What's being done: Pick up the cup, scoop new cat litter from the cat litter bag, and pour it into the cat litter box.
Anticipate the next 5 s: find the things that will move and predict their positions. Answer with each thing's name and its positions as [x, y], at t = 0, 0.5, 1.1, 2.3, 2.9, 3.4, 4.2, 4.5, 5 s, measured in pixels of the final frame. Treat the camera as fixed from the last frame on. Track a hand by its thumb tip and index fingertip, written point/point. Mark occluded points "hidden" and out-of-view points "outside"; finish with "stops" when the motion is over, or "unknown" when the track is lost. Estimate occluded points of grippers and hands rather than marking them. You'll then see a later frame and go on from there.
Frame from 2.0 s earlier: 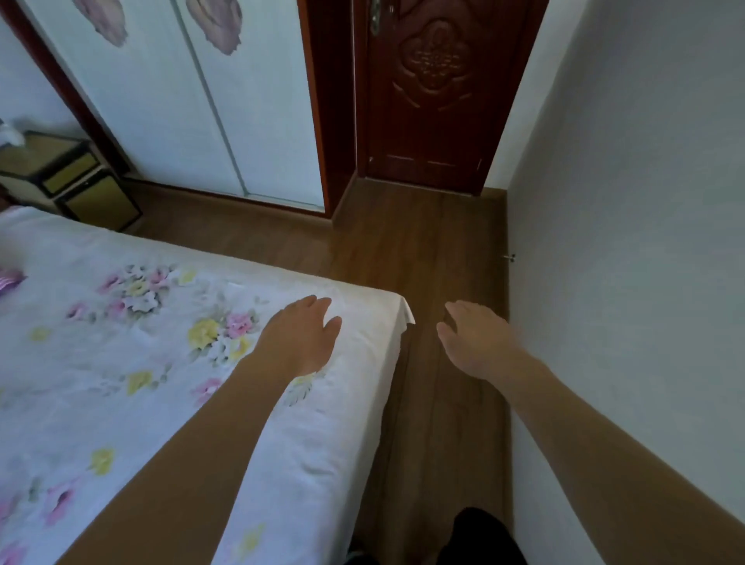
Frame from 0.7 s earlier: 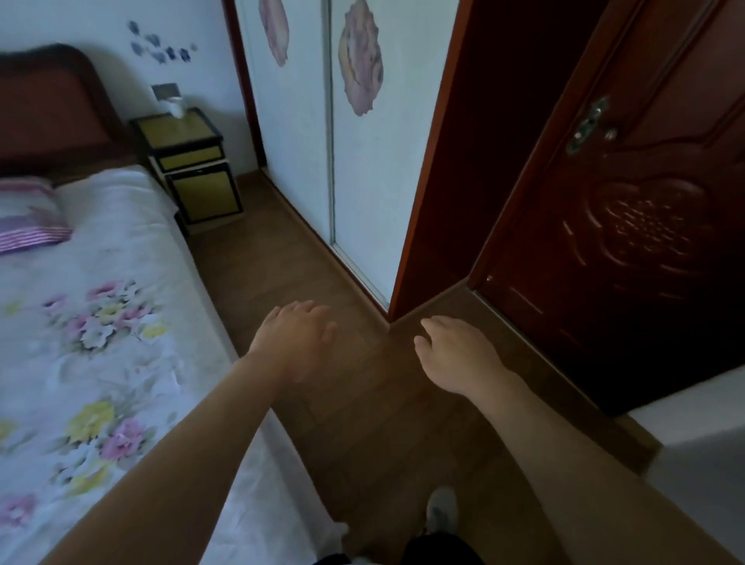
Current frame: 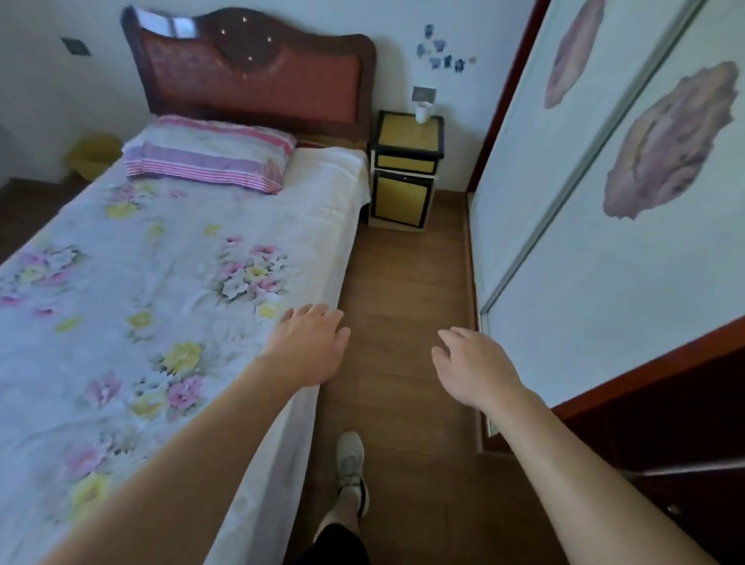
white ceramic mug: [424, 113] [424, 113] [424, 113] [424, 113] [426, 105] [417, 48] [329, 52] [303, 125] [290, 334]
left hand: [346, 324]/[341, 311] [367, 175]/[364, 175] [405, 94]/[399, 97] [421, 108]/[415, 101] [427, 111]/[425, 99] [417, 58]/[415, 45] [348, 57]/[321, 46] [329, 123]/[294, 115] [323, 307]/[282, 345]
right hand: [436, 343]/[440, 328] [430, 181]/[435, 182] [454, 94]/[455, 95] [438, 107]/[438, 105] [436, 103]/[432, 102] [430, 45]/[425, 44] [338, 38]/[335, 35] [305, 113]/[306, 104] [267, 298]/[277, 290]

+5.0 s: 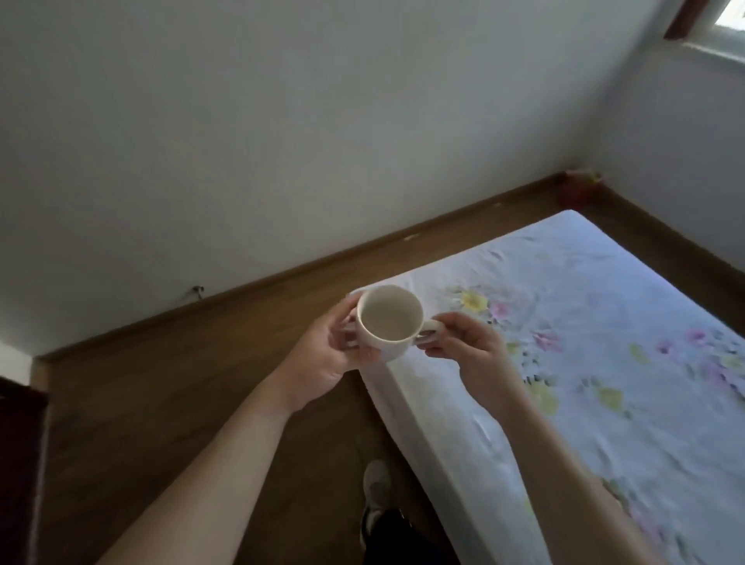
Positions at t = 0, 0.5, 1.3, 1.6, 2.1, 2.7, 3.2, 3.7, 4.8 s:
white ceramic mug: [389, 320] [324, 168] [382, 91] [425, 72] [522, 66] [637, 52] [721, 59] outside outside
left hand: [383, 357]/[380, 298] [320, 182]/[315, 155] [371, 93]/[384, 79] [413, 73]/[428, 60] [506, 67]/[527, 62] [620, 57]/[642, 47] [700, 60]/[733, 54] outside outside
right hand: [436, 334]/[424, 326] [351, 165]/[344, 167] [394, 96]/[392, 96] [436, 78]/[433, 78] [527, 72]/[524, 71] [646, 55]/[642, 54] [720, 65]/[719, 66] outside outside

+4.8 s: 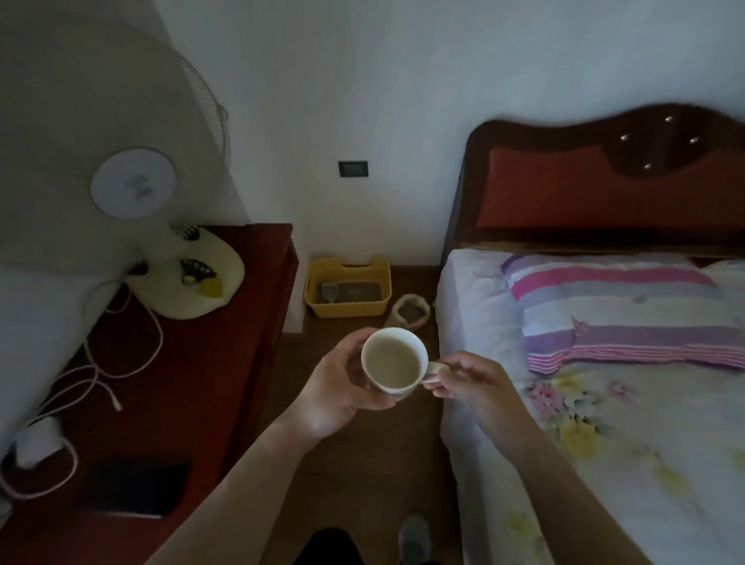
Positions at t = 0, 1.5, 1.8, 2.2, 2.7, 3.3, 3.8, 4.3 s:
white ceramic mug: [395, 361] [402, 296] [406, 309] [416, 306] [410, 308] [409, 306] [409, 308] [404, 311]
left hand: [399, 402]/[386, 335] [400, 304]/[402, 286] [403, 319]/[406, 300] [398, 317]/[400, 307] stops
right hand: [436, 370]/[428, 370] [410, 301]/[409, 301] [414, 313]/[414, 314] [422, 311]/[422, 315] [410, 314]/[412, 317] stops

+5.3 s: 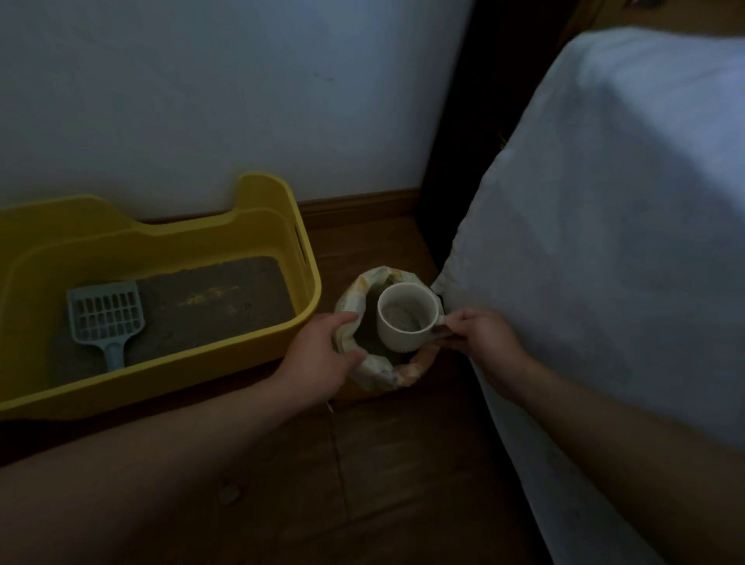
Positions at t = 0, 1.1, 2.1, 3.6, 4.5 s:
white ceramic mug: [407, 316] [297, 247] [147, 272] [202, 295] [189, 273]
left hand: [362, 347]/[357, 306] [276, 294]/[263, 219] [132, 281]/[97, 253] [181, 312]/[178, 269] [149, 253]/[165, 251]
right hand: [446, 321]/[436, 328] [360, 255]/[344, 253] [203, 261]/[189, 229] [251, 286]/[240, 279] [234, 247]/[237, 269]

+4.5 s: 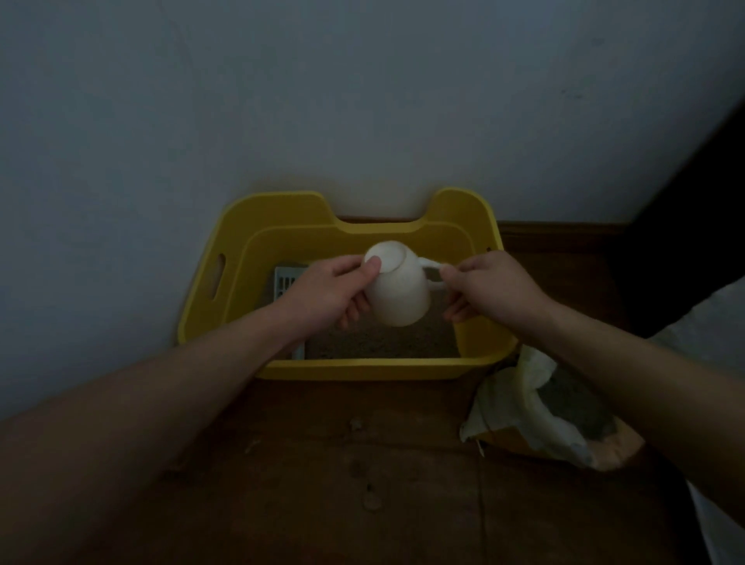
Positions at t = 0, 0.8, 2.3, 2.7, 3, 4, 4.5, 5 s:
white ceramic mug: [397, 283] [382, 257] [404, 271] [443, 235] [572, 74] hidden hidden hidden
left hand: [373, 259]/[381, 258] [367, 254]/[349, 223] [398, 322]/[382, 245] [440, 295]/[425, 198] [554, 193]/outside unknown
right hand: [443, 266]/[440, 288] [430, 258]/[421, 237] [463, 282]/[454, 264] [512, 246]/[502, 221] [703, 86]/[683, 45] unknown

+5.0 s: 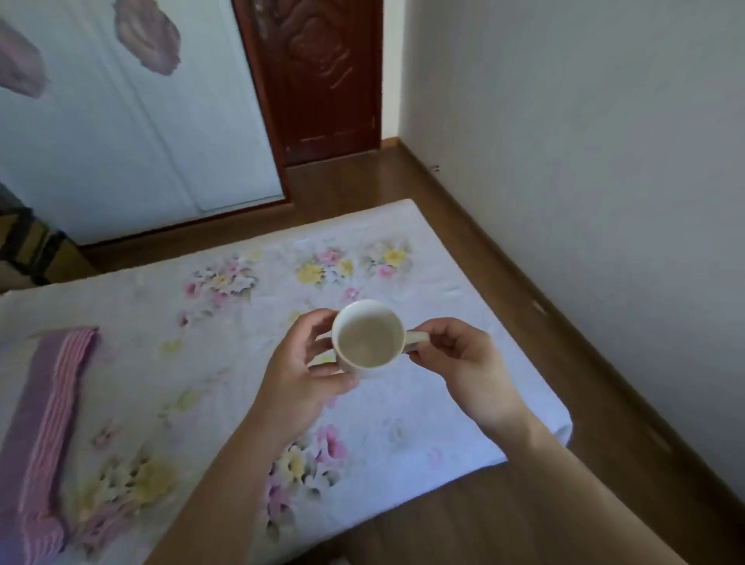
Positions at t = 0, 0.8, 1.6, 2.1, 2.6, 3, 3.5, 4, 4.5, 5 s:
white ceramic mug: [369, 335] outside [630, 149] [537, 90] [458, 65] [406, 40] [336, 45] [251, 56] [134, 74] [14, 107]
left hand: [359, 375]/[347, 319] [732, 303]/outside [631, 161]/[620, 136] [540, 100]/[529, 80] [465, 72]/[450, 60] [412, 45]/[399, 36] [348, 42]/[330, 42] [262, 58]/[247, 47] [147, 76]/[126, 71] [30, 106]/[1, 107]
right hand: [420, 348]/[411, 339] outside [655, 157]/[650, 148] [549, 93]/[549, 85] [468, 65]/[465, 59] [415, 41]/[412, 36] [337, 48]/[334, 45] [252, 59]/[249, 56] [138, 74]/[134, 70] [25, 104]/[17, 101]

